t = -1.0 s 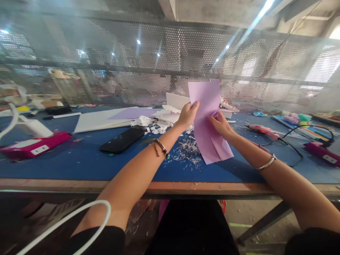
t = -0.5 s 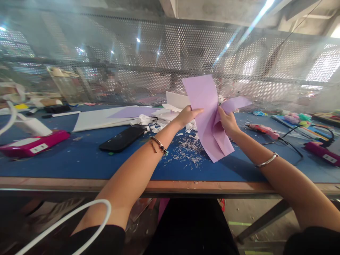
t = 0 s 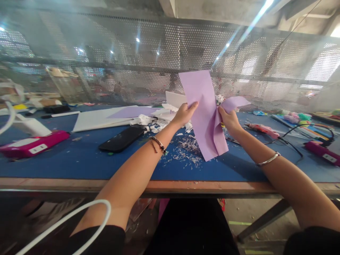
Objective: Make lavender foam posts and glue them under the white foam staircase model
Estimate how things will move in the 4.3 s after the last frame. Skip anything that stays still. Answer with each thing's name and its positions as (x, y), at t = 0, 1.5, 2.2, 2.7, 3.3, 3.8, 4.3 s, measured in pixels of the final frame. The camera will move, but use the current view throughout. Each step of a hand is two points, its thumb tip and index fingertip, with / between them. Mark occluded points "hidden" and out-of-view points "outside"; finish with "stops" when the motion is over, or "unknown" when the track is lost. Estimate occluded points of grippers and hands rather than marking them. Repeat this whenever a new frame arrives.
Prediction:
large lavender foam sheet: (202, 113) (204, 109) (199, 102) (204, 104) (197, 104) (201, 108) (192, 100)
narrow lavender foam strip: (223, 115) (222, 118) (223, 117) (232, 114) (232, 111) (231, 111) hidden
left hand: (198, 102)/(198, 108) (203, 104)/(204, 106) (194, 96)/(195, 98) (205, 105)/(204, 108) (193, 99)/(194, 103) (202, 108)/(201, 110) (188, 100)/(186, 103)
right hand: (219, 107)/(218, 113) (217, 109)/(214, 115) (207, 116)/(207, 117) (219, 107)/(216, 115) (214, 109)/(212, 111) (222, 105)/(223, 116) unknown

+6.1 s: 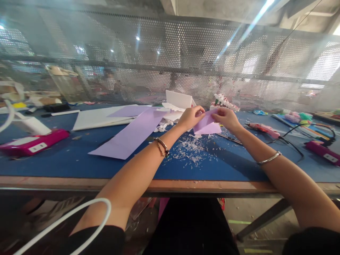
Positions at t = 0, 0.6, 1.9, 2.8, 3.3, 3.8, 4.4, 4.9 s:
narrow lavender foam strip: (207, 123) (206, 123) (204, 124) (203, 127) (200, 127) stops
left hand: (205, 115)/(205, 115) (207, 114)/(205, 121) (205, 112)/(204, 119) (207, 112)/(204, 118) (207, 116)/(202, 122) (207, 117)/(205, 118) stops
right hand: (212, 115)/(212, 115) (212, 114)/(215, 111) (211, 112)/(211, 107) (208, 115)/(208, 114) (205, 120)/(206, 123) stops

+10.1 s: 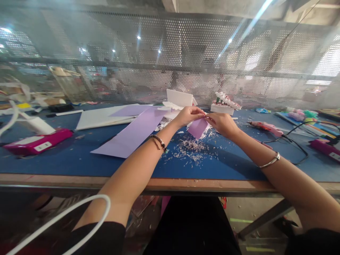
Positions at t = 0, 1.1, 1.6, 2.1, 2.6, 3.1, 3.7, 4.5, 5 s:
left hand: (205, 116)/(205, 115) (206, 119)/(205, 119) (207, 121)/(204, 123) (206, 121)/(204, 122) (205, 122)/(204, 123) (205, 122)/(201, 125) (206, 120)/(197, 124) (207, 122)/(199, 127) (207, 124)/(204, 126)
right hand: (207, 119)/(206, 120) (206, 121)/(208, 125) (204, 124)/(209, 125) (206, 123)/(208, 127) (206, 123)/(208, 129) (207, 124)/(207, 128) (205, 125)/(207, 128) (205, 127)/(208, 129) (205, 127)/(209, 131)

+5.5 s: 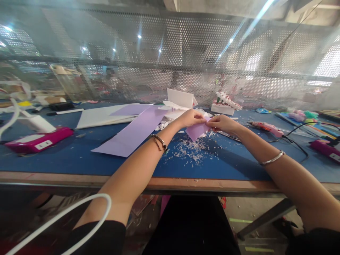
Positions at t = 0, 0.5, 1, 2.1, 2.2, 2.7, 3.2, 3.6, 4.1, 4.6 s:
narrow lavender foam strip: (198, 129) (197, 129) (197, 129) (198, 130) (198, 130) (202, 131) (202, 135) (198, 136) stops
left hand: (206, 121)/(202, 125) (207, 122)/(204, 125) (207, 122)/(205, 123) (206, 123)/(203, 125) (206, 123)/(202, 126) (207, 127)/(204, 127) (205, 135)/(203, 135) (205, 135)/(201, 136) (205, 133)/(204, 135) (208, 132)/(200, 140)
right hand: (205, 125)/(209, 130) (206, 125)/(208, 128) (206, 125)/(208, 129) (207, 125)/(209, 131) (207, 125)/(211, 132) (210, 127)/(210, 132) (210, 137)/(210, 141) (208, 136)/(210, 140) (210, 134)/(206, 136) (210, 133)/(207, 134)

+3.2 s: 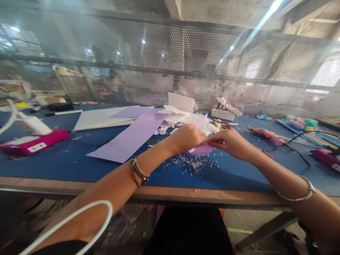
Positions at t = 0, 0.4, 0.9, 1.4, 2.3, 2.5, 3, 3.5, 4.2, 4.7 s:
narrow lavender foam strip: (202, 142) (198, 142) (199, 142) (198, 144) (199, 145) (200, 146) (200, 148) stops
right hand: (210, 144)/(210, 148) (208, 144)/(210, 147) (211, 141)/(206, 143) (210, 140)/(207, 141) (210, 143)/(210, 144) (211, 142)/(210, 144) (210, 145)/(208, 147) stops

